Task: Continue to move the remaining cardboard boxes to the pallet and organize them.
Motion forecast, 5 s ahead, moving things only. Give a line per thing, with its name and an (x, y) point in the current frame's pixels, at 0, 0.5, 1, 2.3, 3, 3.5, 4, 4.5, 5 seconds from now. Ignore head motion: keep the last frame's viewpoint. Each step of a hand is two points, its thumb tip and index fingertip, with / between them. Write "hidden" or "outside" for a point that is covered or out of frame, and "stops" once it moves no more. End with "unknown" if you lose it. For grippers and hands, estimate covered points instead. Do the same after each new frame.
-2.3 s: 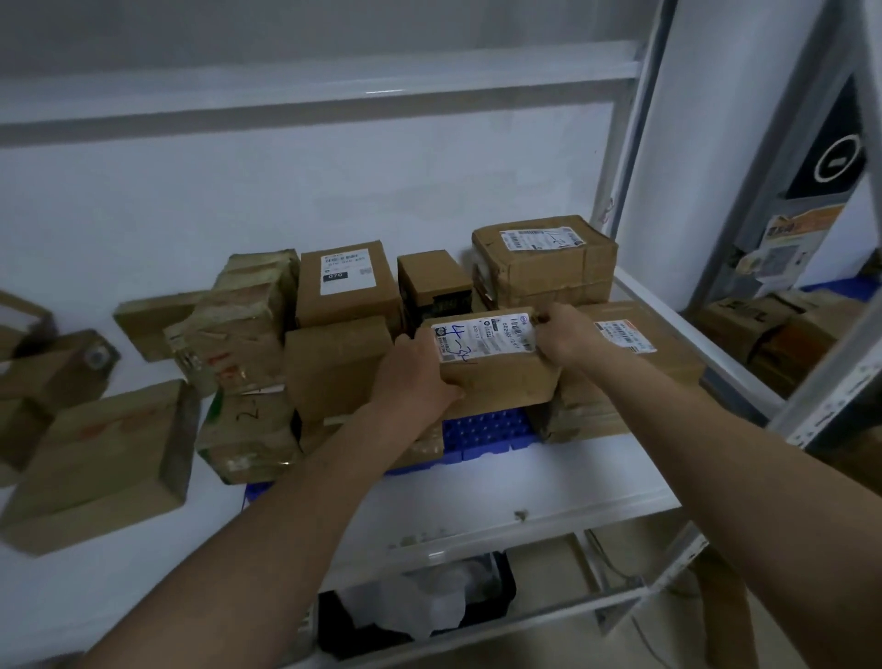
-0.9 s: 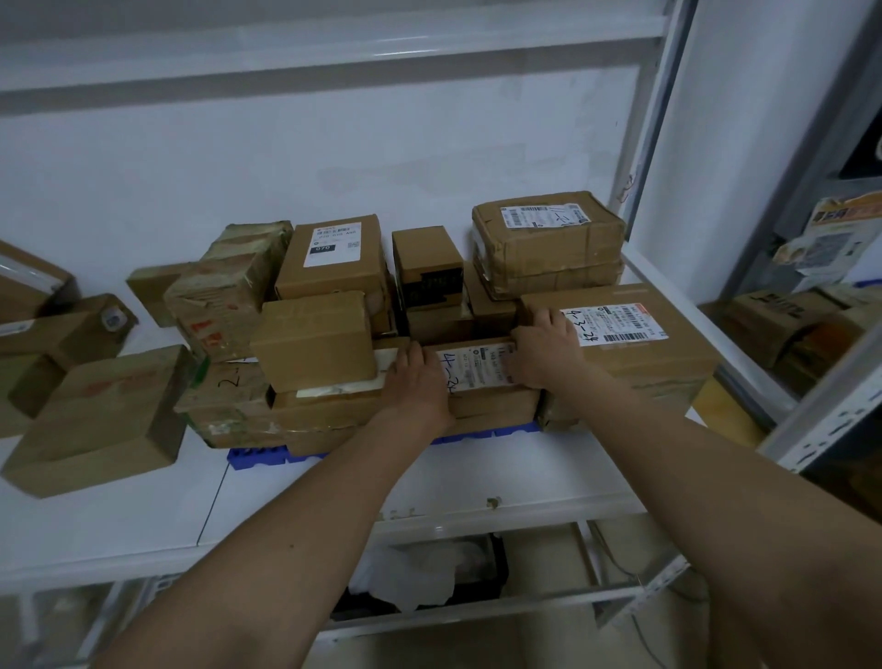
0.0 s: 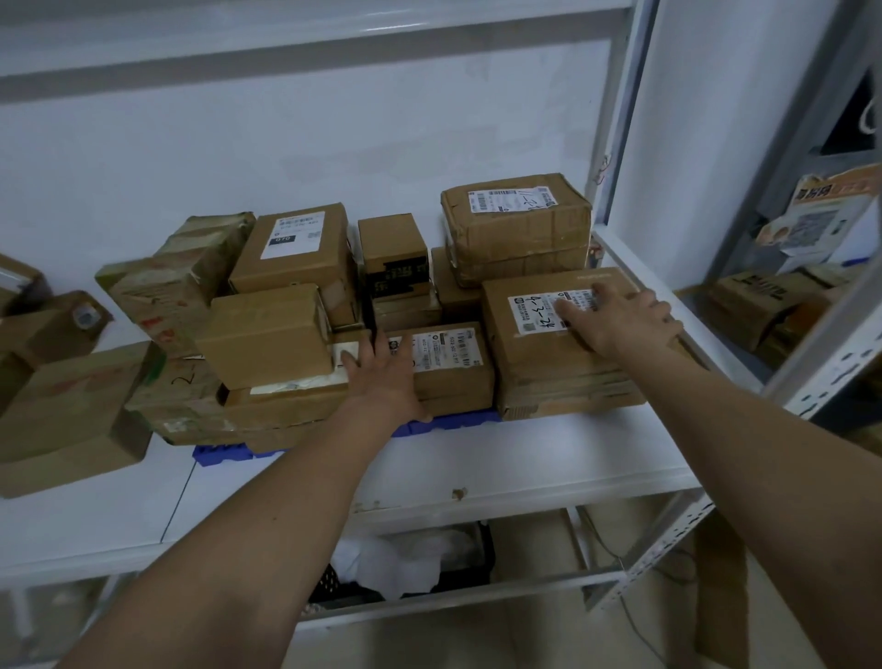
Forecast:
small box with shipping label and blue handwriting: (438, 367) (441, 371) (441, 371) (437, 376) (426, 387) (424, 382) (420, 388) (414, 375) (425, 375)
wide taped box with pale label: (289, 404) (289, 404) (289, 404) (289, 404) (293, 420) (302, 407) (308, 398) (327, 397) (327, 397)
left hand: (432, 420)/(404, 329) (418, 366)/(405, 346) (170, 402)/(126, 408) (189, 383)/(131, 415) (244, 377)/(283, 400) (241, 380)/(279, 398) (243, 378)/(252, 409) (127, 393)/(104, 435) (180, 389)/(146, 411)
right hand: (559, 303)/(603, 295) (556, 302)/(606, 289) (382, 356)/(388, 351) (434, 400)/(409, 323) (435, 372)/(398, 324) (436, 369)/(420, 357) (391, 435)/(419, 346) (384, 366)/(405, 319) (403, 371)/(422, 332)

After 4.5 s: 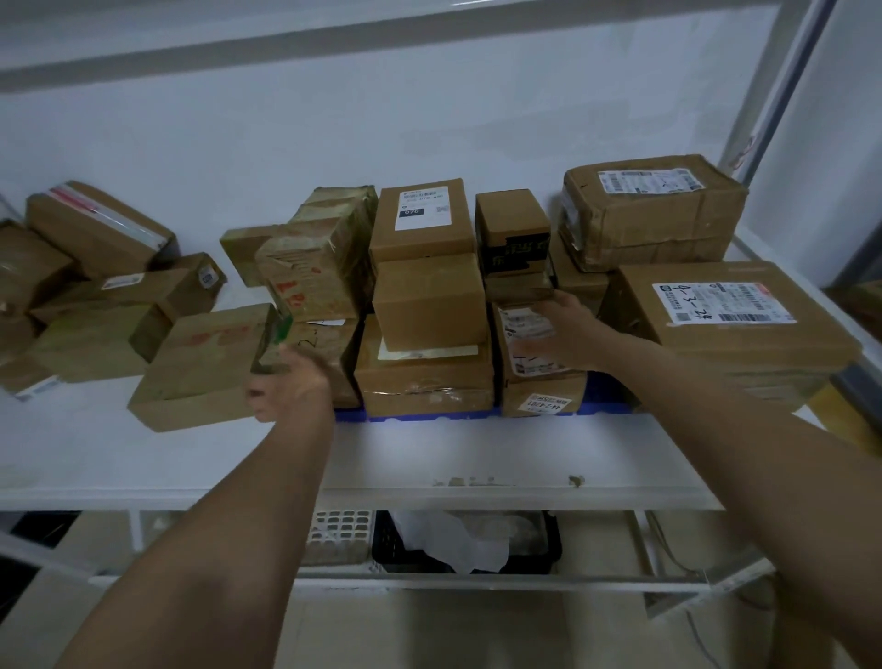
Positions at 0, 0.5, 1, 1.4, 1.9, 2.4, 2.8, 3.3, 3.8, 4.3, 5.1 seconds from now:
small box with shipping label and blue handwriting: (537, 357) (546, 359) (556, 357) stops
large box with shipping label: (728, 328) (728, 328) (728, 328) (728, 328) (728, 328) (714, 332) (681, 335) (687, 341) stops
worn box with green tape marked 2: (314, 359) (327, 359) (340, 360) stops
left hand: (272, 349)/(247, 385) (311, 350)/(278, 368) (319, 341)/(303, 362) (334, 347)/(336, 347) (436, 298)/(426, 271) (653, 391)/(644, 319) (633, 386)/(621, 318) (564, 296)/(557, 278) (276, 351)/(260, 348) (58, 428)/(49, 401) (40, 360)/(17, 335)
right hand: (511, 345)/(527, 301) (523, 353)/(540, 315) (538, 352)/(551, 320) (536, 337)/(551, 315) (629, 274)/(629, 280) (764, 311)/(819, 315) (742, 314)/(779, 312) (638, 263)/(635, 255) (303, 310)/(302, 287) (161, 398)/(155, 360) (96, 352)/(112, 307)

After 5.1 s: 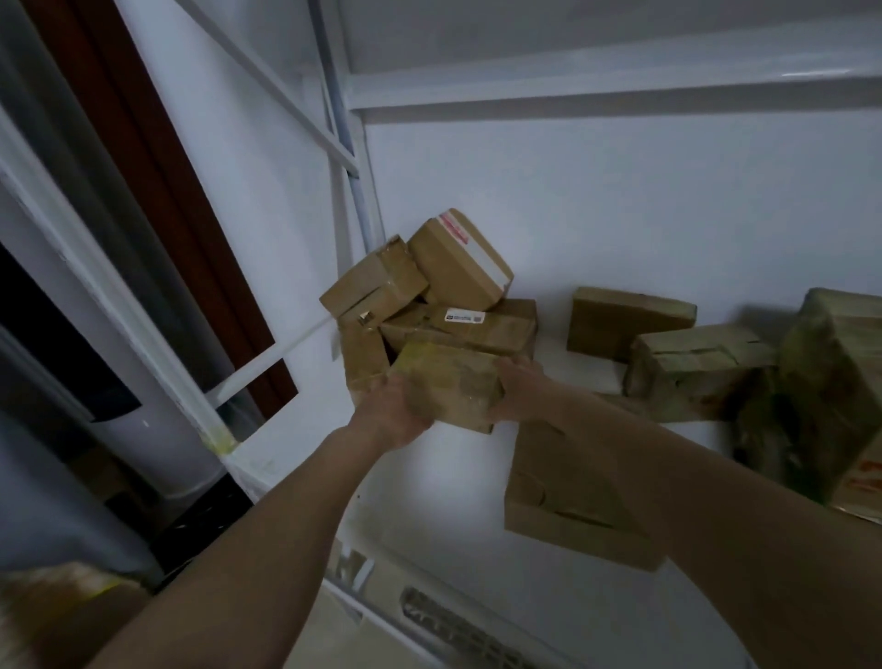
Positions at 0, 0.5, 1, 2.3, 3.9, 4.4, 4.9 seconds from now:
oblong box with yellowish tape: (448, 385) (445, 389) (463, 356) outside outside outside outside
left hand: (435, 409)/(411, 370) (421, 394)/(408, 378) (422, 377)/(399, 355) outside outside outside (553, 528)/(484, 451)
right hand: (478, 414)/(490, 361) (465, 414)/(489, 359) (478, 385)/(522, 318) unknown

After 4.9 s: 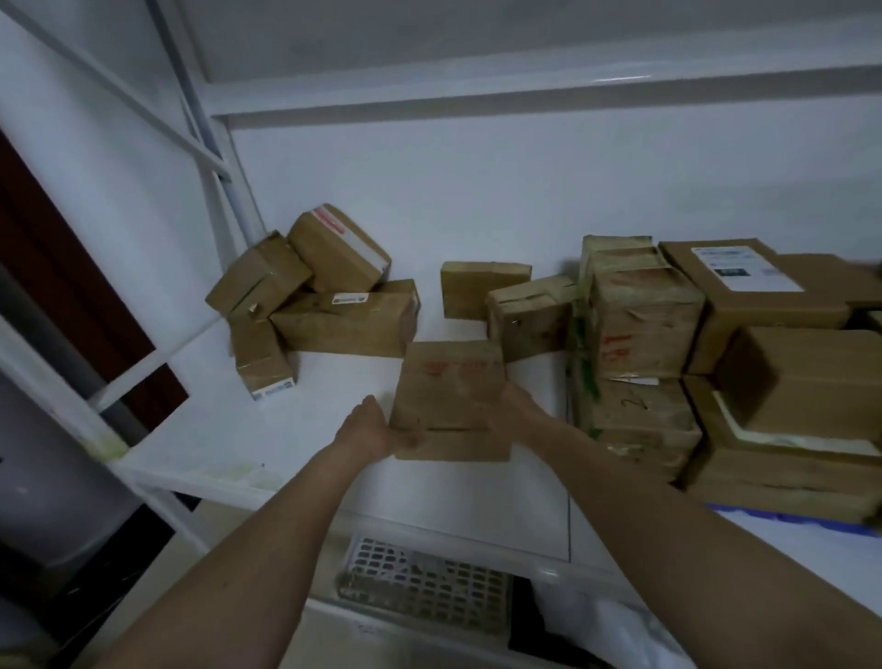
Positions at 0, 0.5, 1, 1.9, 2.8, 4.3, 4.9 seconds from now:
wide flat box with red print: (451, 399) (447, 384) (491, 210) outside outside outside outside
left hand: (423, 439)/(367, 397) (427, 422)/(425, 393) (466, 259)/(425, 207) outside outside outside outside/(873, 332)
right hand: (470, 400)/(480, 401) (475, 389)/(489, 381) (537, 227)/(556, 204) outside outside outside outside

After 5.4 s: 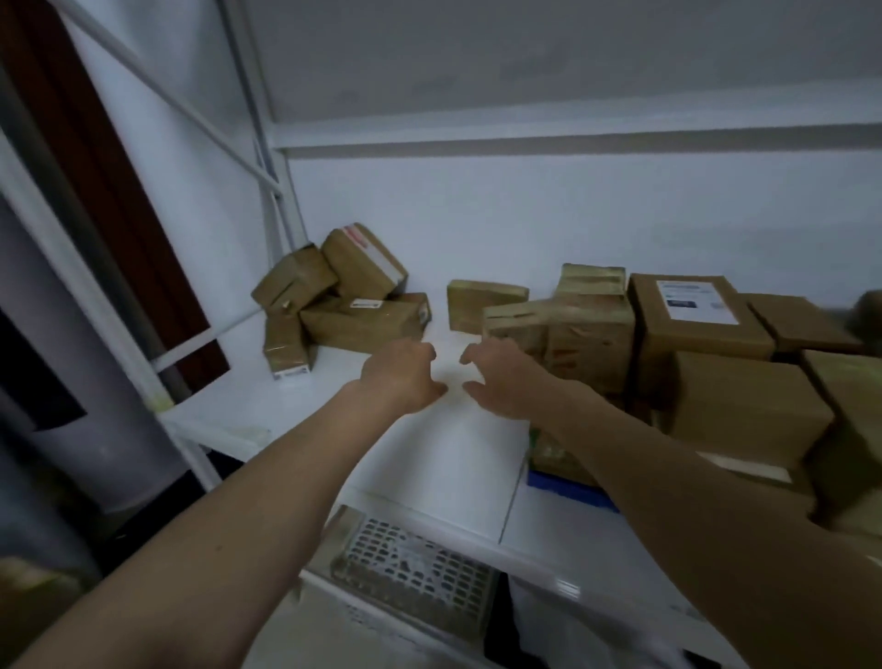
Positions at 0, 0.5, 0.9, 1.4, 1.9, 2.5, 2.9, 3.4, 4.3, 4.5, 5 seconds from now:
taped box with printed handling symbols: (294, 280) (294, 280) (294, 280) (294, 278) (302, 283) (311, 245) (370, 281) (421, 302) (571, 364) (596, 328) (667, 332)
left hand: (451, 382)/(433, 350) (308, 382)/(302, 356) (301, 359)/(295, 346) (314, 304)/(287, 265) (309, 272)/(287, 256) (287, 248)/(266, 242) (288, 248)/(295, 269) (347, 272)/(364, 275) (506, 302)/(528, 324) (502, 258)/(537, 296) (638, 347)/(604, 275)
right hand: (461, 379)/(460, 351) (314, 375)/(325, 350) (326, 352)/(336, 328) (343, 312)/(354, 309) (309, 277)/(305, 285) (316, 273)/(327, 256) (370, 266)/(364, 279) (409, 304)/(411, 297) (638, 329)/(661, 362) (678, 313)/(694, 344) (782, 320)/(786, 359)

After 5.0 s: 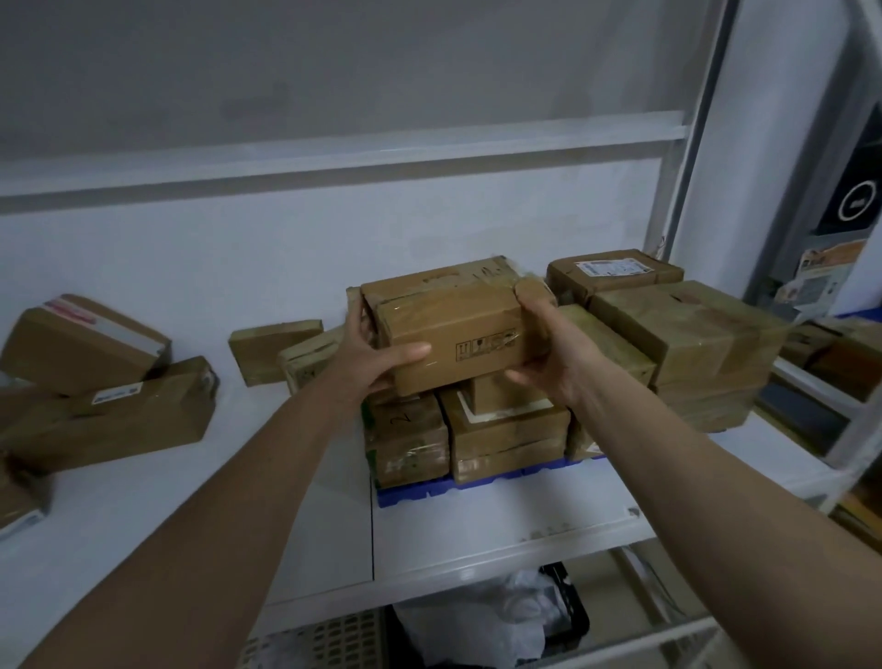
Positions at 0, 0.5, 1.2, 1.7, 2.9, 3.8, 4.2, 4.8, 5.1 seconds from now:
small plain brown box: (499, 393) (529, 370) (513, 366) (506, 328) (537, 360) (541, 381) (532, 372) (523, 386) (523, 386)
taped box with printed handling symbols: (448, 326) (431, 346) (386, 378) (391, 404) (435, 392) (435, 391) stops
left hand: (432, 345)/(386, 291) (384, 369)/(357, 319) (339, 404)/(338, 344) (343, 420)/(334, 359) (405, 426)/(358, 355) (397, 425)/(358, 350) (393, 427)/(359, 350) (335, 420)/(329, 366) (232, 465)/(220, 428)
right hand: (514, 296)/(525, 322) (538, 337)/(540, 330) (516, 399)/(487, 324) (510, 355)/(502, 289) (507, 344)/(537, 312) (513, 385)/(517, 350) (535, 385)/(516, 344) (444, 344)/(428, 322) (304, 407)/(300, 393)

